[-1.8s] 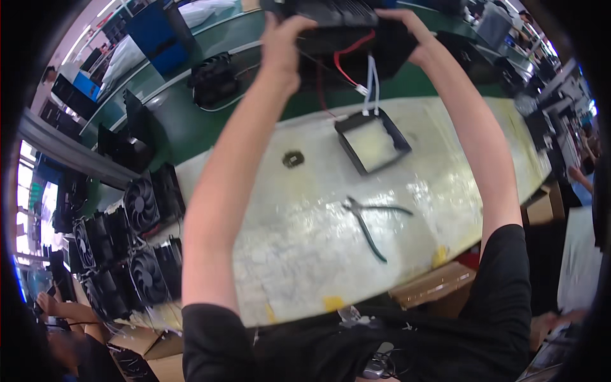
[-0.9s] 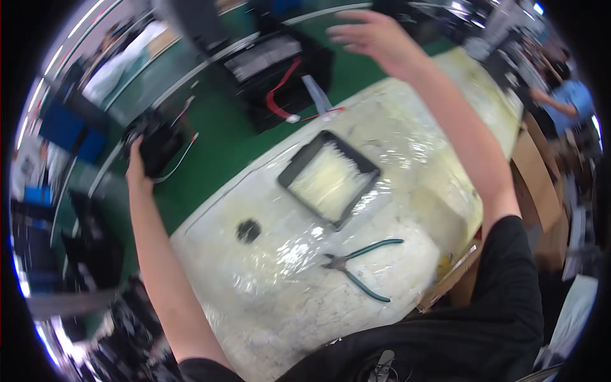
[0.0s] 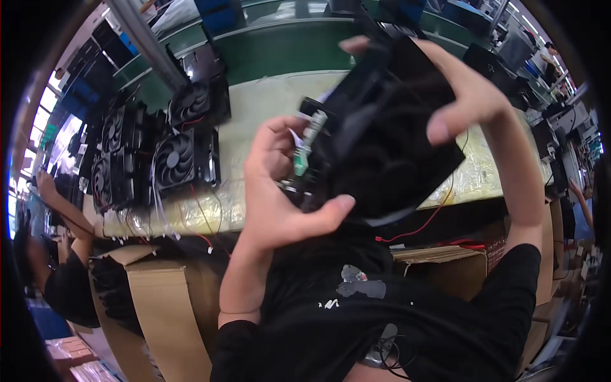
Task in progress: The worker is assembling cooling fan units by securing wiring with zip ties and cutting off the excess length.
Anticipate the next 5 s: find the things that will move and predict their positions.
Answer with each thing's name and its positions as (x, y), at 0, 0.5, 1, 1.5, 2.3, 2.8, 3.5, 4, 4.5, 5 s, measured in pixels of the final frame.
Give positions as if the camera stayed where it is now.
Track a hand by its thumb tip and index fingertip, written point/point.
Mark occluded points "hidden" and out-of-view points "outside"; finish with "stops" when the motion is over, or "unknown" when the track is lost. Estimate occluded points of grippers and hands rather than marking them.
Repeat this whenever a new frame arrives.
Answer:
black cooling fan unit with wires: (382, 134) (409, 196) (362, 165) (329, 159) (309, 167) (312, 164) (308, 171) stops
white zip tie: hidden hidden hidden hidden hidden (409, 79) (290, 173) (286, 166) (280, 141) (280, 156)
left hand: (347, 196)/(305, 117) (376, 214)/(332, 187) (313, 181)/(319, 177) (286, 169)/(288, 170) (266, 177)/(268, 161) (267, 175)/(267, 162) (274, 168)/(279, 173) (273, 170)/(277, 173) (266, 182)/(267, 171) (264, 183)/(268, 172)
right hand: (429, 138)/(360, 59) (459, 184)/(433, 106) (395, 130)/(383, 116) (361, 155)/(360, 132) (392, 89)/(392, 85) (403, 76)/(403, 75) (300, 176)/(300, 170) (297, 153)/(295, 143) (279, 118)/(275, 112) (274, 136)/(272, 132)

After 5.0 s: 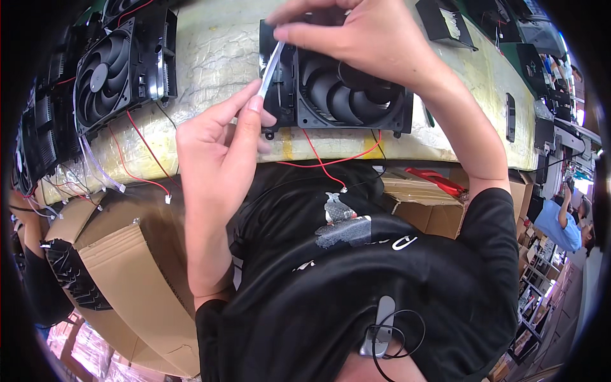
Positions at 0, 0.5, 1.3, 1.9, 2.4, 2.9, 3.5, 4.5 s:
green-handled cutters: (428, 115) (428, 115) (428, 115) (428, 115) (428, 115) (428, 115) (428, 115) (335, 98)
white zip tie: (294, 59) (275, 80) (276, 71) (278, 74) (279, 71) (272, 77) (269, 83) (253, 83)
left hand: (254, 100)/(258, 81) (274, 100)/(252, 84) (271, 83)/(269, 74) (280, 90)/(268, 78) (284, 81)/(269, 65) (284, 87)/(275, 71) (259, 92)/(263, 79) (255, 86)/(254, 81)
right hand: (291, 24)/(283, 17) (299, 60)/(292, 62) (293, 54)/(283, 53) (296, 59)/(285, 61) (288, 50)/(289, 48) (294, 72)/(302, 61) (301, 108)/(305, 98) (399, 108)/(349, 62)

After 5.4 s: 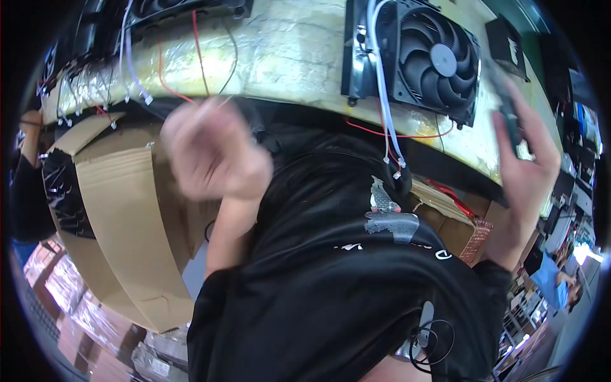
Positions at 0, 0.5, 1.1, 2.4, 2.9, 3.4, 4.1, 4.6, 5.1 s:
black cooling fan unit with wires: (425, 62) (382, 57) (467, 48) (400, 166) (409, 161) (385, 136) (385, 132) (389, 123) (368, 82)
black plastic housing shell: hidden hidden hidden (419, 24) (402, 36) (397, 35) (396, 34) (387, 32) (396, 27)
left hand: (219, 110)/(213, 108) (230, 114)/(227, 104) unknown
right hand: (488, 115)/(495, 81) (417, 115)/(426, 65) (525, 117)/(525, 76) (502, 229)/(489, 198) (494, 195)/(477, 159) (486, 178)/(461, 120) (480, 165)/(455, 125) (463, 158)/(442, 117) (528, 151)/(516, 134)

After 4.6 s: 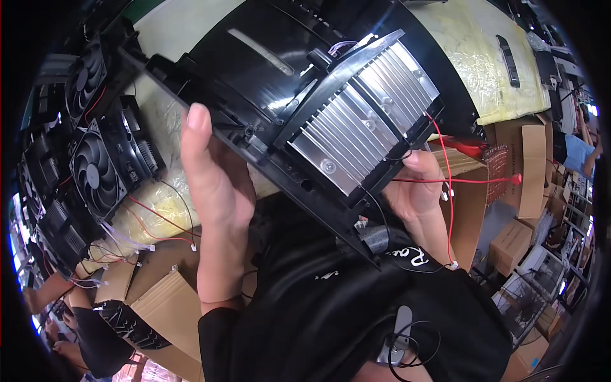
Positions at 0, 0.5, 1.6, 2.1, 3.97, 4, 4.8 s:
black cooling fan unit with wires: (355, 119) (309, 98) outside outside outside outside hidden
black plastic housing shell: (272, 76) (280, 59) outside stops
black cooling fan unit with wires: hidden hidden hidden hidden (336, 107) (331, 96) (307, 86)
left hand: (189, 109)/(217, 87) (262, 176)/(236, 138) unknown
right hand: (410, 154)/(376, 116) (488, 85)/(467, 70) unknown

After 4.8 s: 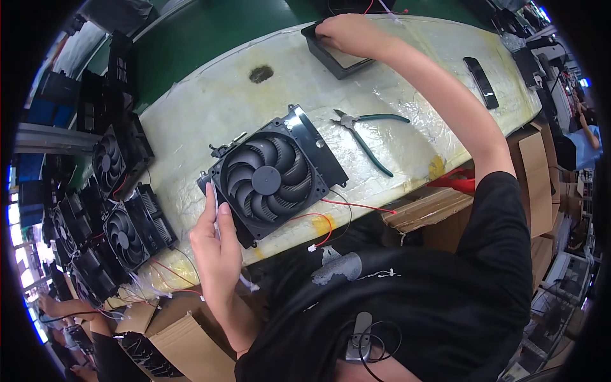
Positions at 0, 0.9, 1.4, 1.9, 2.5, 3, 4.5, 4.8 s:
black cooling fan unit with wires: (269, 178) (268, 212) stops
white zip tie: hidden (230, 211) (212, 217) (222, 195) (221, 197) (224, 221) (231, 214) (229, 215)
left hand: (221, 208)/(210, 187) (230, 208)/(235, 204) (206, 213)/(218, 204) (216, 216)/(219, 194) (217, 218)/(220, 196) (251, 232)/(238, 211) (229, 226)/(237, 209) (233, 226)/(229, 207)
right hand: (325, 40)/(326, 37) (192, 196)/(200, 193) (232, 218)/(213, 219) (199, 169)/(202, 168) (200, 175)/(204, 174) (230, 215)/(231, 203) (236, 216)/(242, 212) (236, 214)/(240, 208)

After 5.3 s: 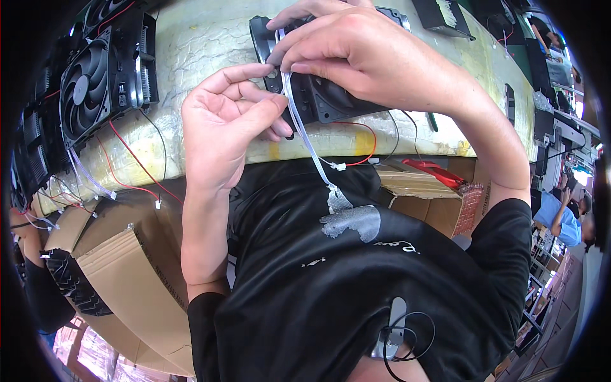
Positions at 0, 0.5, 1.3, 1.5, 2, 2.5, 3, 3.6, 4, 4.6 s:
green-handled cutters: (432, 121) (432, 121) (432, 121) (432, 121) (432, 121) (432, 121) (432, 121) (432, 121) (422, 78) (380, 101)
white zip tie: (283, 74) (283, 77) (289, 76) (289, 75) (290, 72) (284, 70) (288, 87) (269, 83) (271, 78) (257, 80)
left hand: (276, 100)/(271, 69) (276, 97)/(270, 73) (289, 88)/(275, 61) (294, 86)/(276, 54) (295, 80)/(271, 52) (286, 84)/(279, 66) (283, 96)/(288, 81) (271, 96)/(274, 85) (270, 85)/(272, 73) (262, 84)/(258, 74)
right hand: (305, 70)/(297, 70) (305, 68)/(296, 67) (306, 63)/(309, 56) (301, 61)/(307, 57) (306, 64)/(313, 57) (295, 70)/(294, 53) (303, 101)/(307, 90) (297, 115)/(300, 102) (416, 116)/(442, 71) (441, 127)/(400, 62)

